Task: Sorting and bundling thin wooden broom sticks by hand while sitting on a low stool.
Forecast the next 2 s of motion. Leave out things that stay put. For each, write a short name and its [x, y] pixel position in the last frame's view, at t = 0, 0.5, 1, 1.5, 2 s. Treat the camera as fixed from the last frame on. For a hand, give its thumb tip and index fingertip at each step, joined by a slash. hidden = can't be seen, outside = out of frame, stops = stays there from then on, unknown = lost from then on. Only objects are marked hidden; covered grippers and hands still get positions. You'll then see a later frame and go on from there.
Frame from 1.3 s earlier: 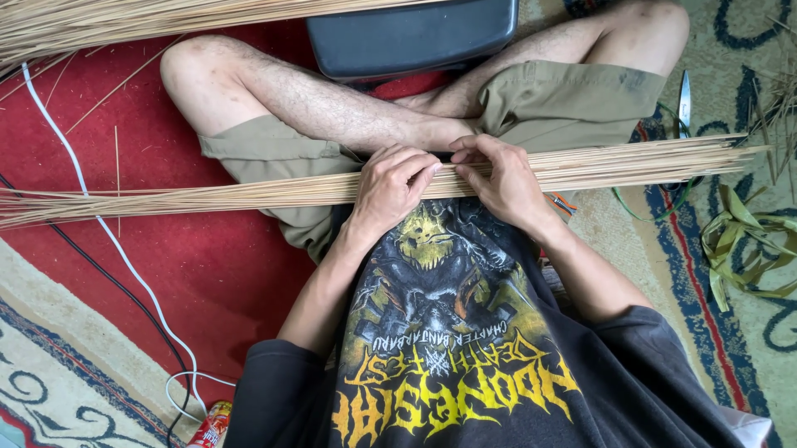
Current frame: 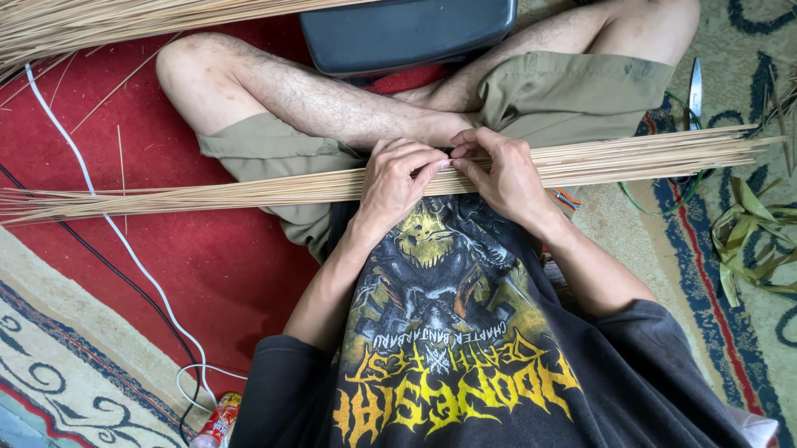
left hand: [441, 164]/[446, 161] [430, 162]/[432, 161] [423, 163]/[423, 161] [389, 157]/[389, 156] [425, 162]/[429, 159]
right hand: [455, 166]/[452, 149] [457, 166]/[455, 149] [460, 163]/[461, 150] [498, 151]/[498, 135] [488, 153]/[488, 145]

